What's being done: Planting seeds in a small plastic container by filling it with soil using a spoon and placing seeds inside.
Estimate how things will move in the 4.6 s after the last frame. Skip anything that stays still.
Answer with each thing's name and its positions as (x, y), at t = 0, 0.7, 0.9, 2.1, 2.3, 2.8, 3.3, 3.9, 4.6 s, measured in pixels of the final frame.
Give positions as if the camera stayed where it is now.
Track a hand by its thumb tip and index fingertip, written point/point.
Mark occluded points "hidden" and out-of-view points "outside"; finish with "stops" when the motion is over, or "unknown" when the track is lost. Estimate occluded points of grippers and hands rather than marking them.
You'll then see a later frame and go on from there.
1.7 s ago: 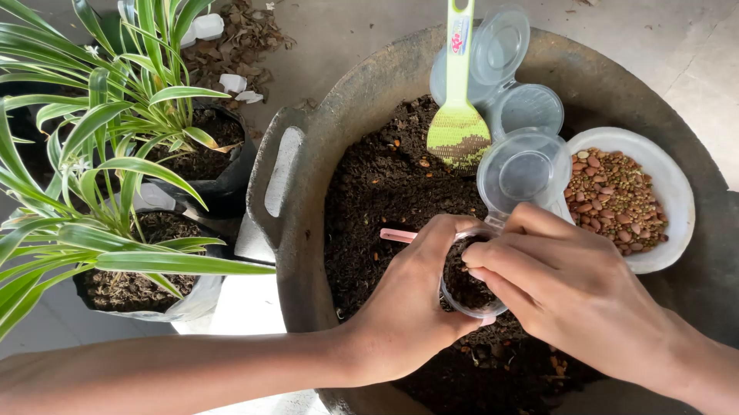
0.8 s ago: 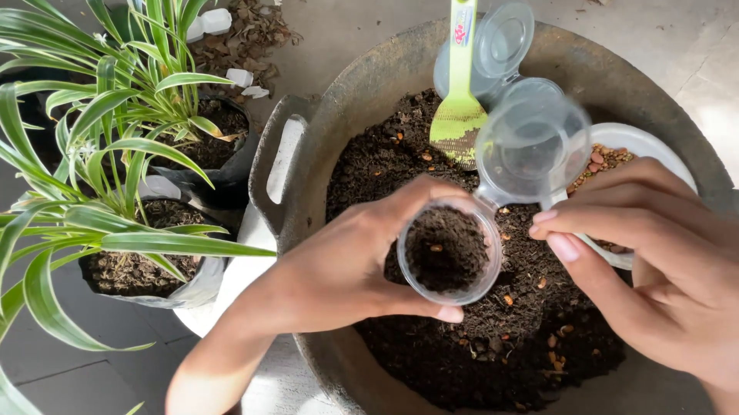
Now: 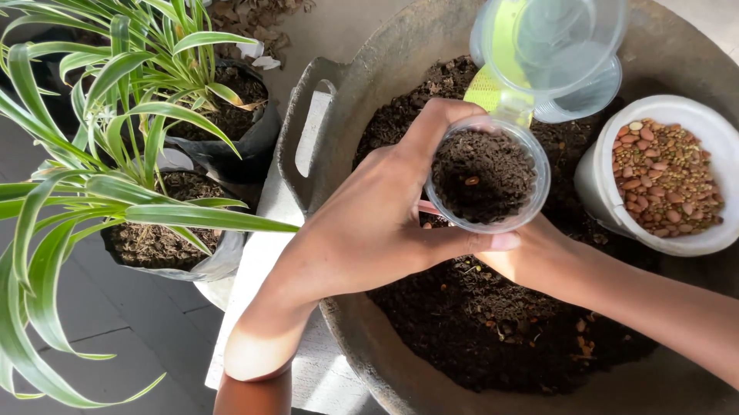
clear plastic cup with hinged lid: (487, 174) (479, 160) (479, 158) (481, 148) (479, 149) (478, 151) (462, 136) (470, 178) (471, 203)
pink plastic spoon: (431, 209) (502, 192) (530, 186) (438, 262) (436, 268) (436, 260) (479, 233) (655, 133) (598, 211)
left hand: (514, 245)/(496, 124) (512, 225)/(484, 106) (512, 223)/(489, 107) (508, 212)/(477, 92) (509, 211)/(478, 92) (510, 215)/(477, 93) (488, 197)/(458, 85) (478, 244)/(475, 130) (476, 261)/(480, 159)
right hand: (448, 220)/(452, 216) (517, 194)/(549, 206) (514, 195)/(526, 208) (449, 255)/(450, 277) (442, 256)/(441, 277) (453, 235)/(458, 260) (478, 207)/(497, 222) (687, 72)/(666, 124) (646, 236)/(625, 201)

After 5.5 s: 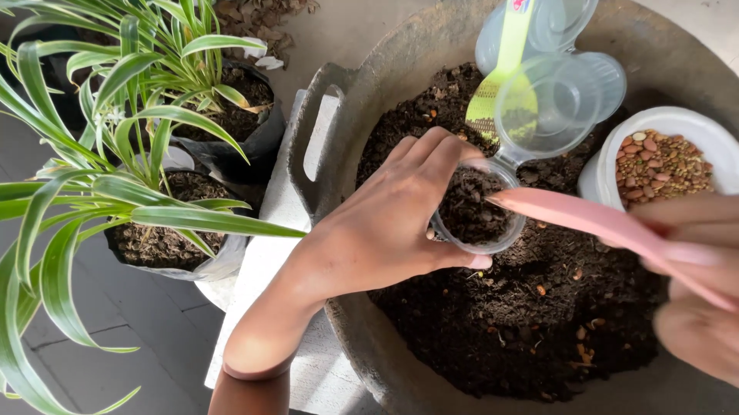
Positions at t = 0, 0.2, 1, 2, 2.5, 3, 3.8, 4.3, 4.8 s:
clear plastic cup with hinged lid: (477, 206) (469, 178) (467, 157) (470, 155) stops
pink plastic spoon: (618, 231) (594, 233) (503, 243) (493, 214) (467, 233) (480, 245) (453, 253) (457, 265) (432, 273)
left hand: (486, 263)/(485, 168) (478, 240)/(465, 144) (486, 209)/(457, 117) (479, 207)/(458, 116) (486, 210)/(458, 114) (494, 208)/(459, 114) (478, 213)/(460, 111) (493, 202)/(457, 108) (492, 206)/(457, 106)

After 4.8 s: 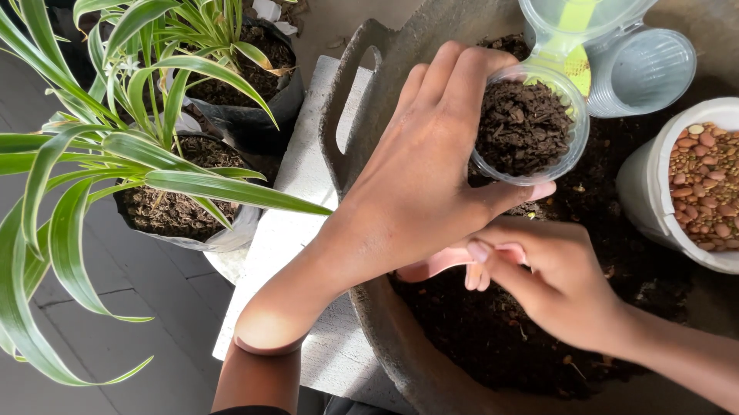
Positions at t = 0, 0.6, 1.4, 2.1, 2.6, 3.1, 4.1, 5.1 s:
clear plastic cup with hinged lid: (529, 124) (531, 127) (530, 129) (532, 128) (533, 128) (535, 129) (528, 134) (522, 160)
pink plastic spoon: (460, 256) (461, 264) (463, 257) (543, 294) (531, 211) (452, 253) (689, 153) (645, 191)
left hand: (539, 186)/(517, 68) (540, 189)/(520, 71) (537, 193)/(519, 74) (545, 193)/(518, 77) (539, 191)/(519, 78) (545, 194)/(523, 73) (544, 203)/(516, 83) (532, 222)/(522, 110)
right hand: (477, 250)/(454, 254) (476, 278)/(434, 270) (470, 244)/(481, 271) (549, 269)/(535, 281) (498, 212)/(496, 228) (472, 224)/(468, 253) (738, 92)/(725, 133) outside/(695, 225)

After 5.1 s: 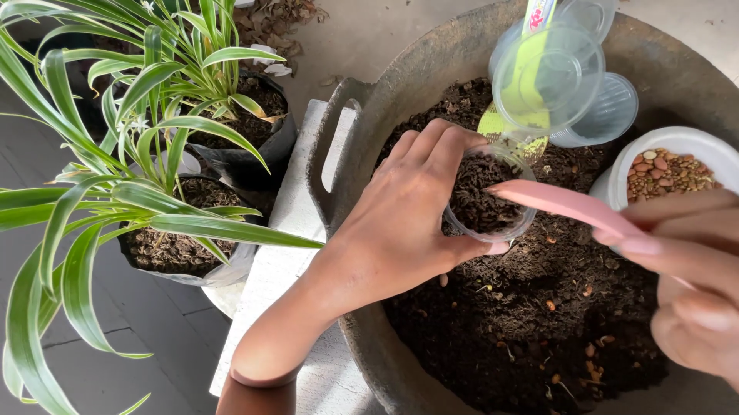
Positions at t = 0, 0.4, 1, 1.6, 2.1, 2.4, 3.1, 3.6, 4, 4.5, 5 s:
clear plastic cup with hinged lid: (488, 194) (490, 198) (482, 167) (490, 168) (492, 170) (492, 169) (475, 190) (483, 199) (484, 199) (486, 200) (478, 171)
pink plastic spoon: (600, 217) (610, 229) (507, 261) (478, 257) (465, 217) (467, 218) (640, 179) (586, 203) (578, 222) (569, 243) (615, 274)
left hand: (502, 248)/(484, 151) (497, 252)/(493, 157) (506, 222)/(467, 121) (505, 223)/(471, 123) (507, 224)/(476, 124) (502, 223)/(474, 121) (479, 248)/(465, 155) (487, 250)/(473, 169) (486, 250)/(476, 167) (489, 254)/(479, 165) (495, 223)/(467, 127)
right hand: (694, 294)/(645, 246) (716, 337)/(635, 269) (530, 244)/(499, 250) (469, 256)/(486, 275) (465, 224)/(455, 244) (473, 220)/(473, 234) (705, 124)/(678, 154) (644, 285)/(612, 221) unknown

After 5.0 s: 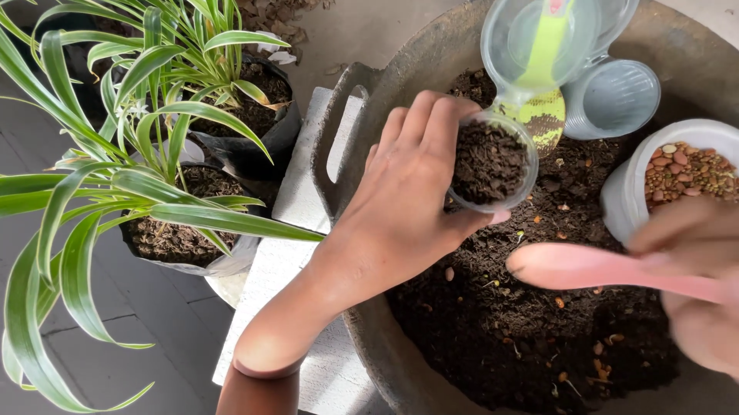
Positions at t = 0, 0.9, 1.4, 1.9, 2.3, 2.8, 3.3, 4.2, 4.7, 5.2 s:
clear plastic cup with hinged lid: (488, 161) (496, 161) (497, 161) (495, 160) (492, 158) (495, 192) (495, 190) (493, 190) (494, 193) (492, 198)
pink plastic spoon: (629, 271) (480, 239) (466, 240) (486, 238) (554, 217) (631, 155) (606, 218) (584, 252) (596, 239) (604, 237)
left hand: (504, 216)/(478, 115) (483, 216)/(482, 119) (503, 214)/(483, 112) (497, 215)/(484, 115) (503, 212)/(478, 113) (493, 245)/(483, 158) (507, 244)/(484, 156) (503, 242)/(487, 156) (503, 246)/(488, 157) (497, 252)/(490, 155)
right hand: (665, 279)/(606, 266) (477, 225)/(468, 243) (480, 217)/(468, 227) (511, 190)/(517, 209) (569, 172)/(559, 193) (716, 135)/(656, 158) (663, 287)/(636, 230) (611, 320)/(594, 261) (623, 323)/(611, 258) (629, 298)/(618, 252)

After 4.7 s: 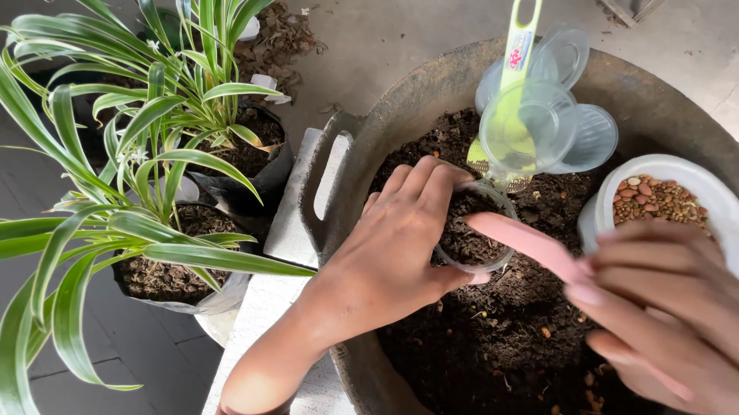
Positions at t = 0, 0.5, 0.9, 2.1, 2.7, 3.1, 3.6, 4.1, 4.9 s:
clear plastic cup with hinged lid: (473, 227) (473, 232) (474, 232) (474, 210) (477, 200) (478, 201) stops
pink plastic spoon: (568, 270) (573, 268) (575, 256) (636, 305) (469, 256) (449, 246) (447, 242) (448, 247) (451, 292)
left hand: (485, 278)/(466, 194) (480, 283)/(468, 192) (481, 282)/(469, 190) (489, 262)/(466, 169) (478, 252)/(460, 161) (484, 252)/(463, 162) (492, 251)/(465, 161) (480, 253)/(465, 160) (483, 256)/(467, 161)
right hand: (600, 350)/(582, 287) (601, 325)/(587, 281) (593, 336)/(575, 261) (692, 326)/(658, 295) (487, 255)/(485, 270) (485, 251)/(500, 268) (501, 237)/(500, 245) (477, 249)/(464, 261) (464, 252)/(453, 267)

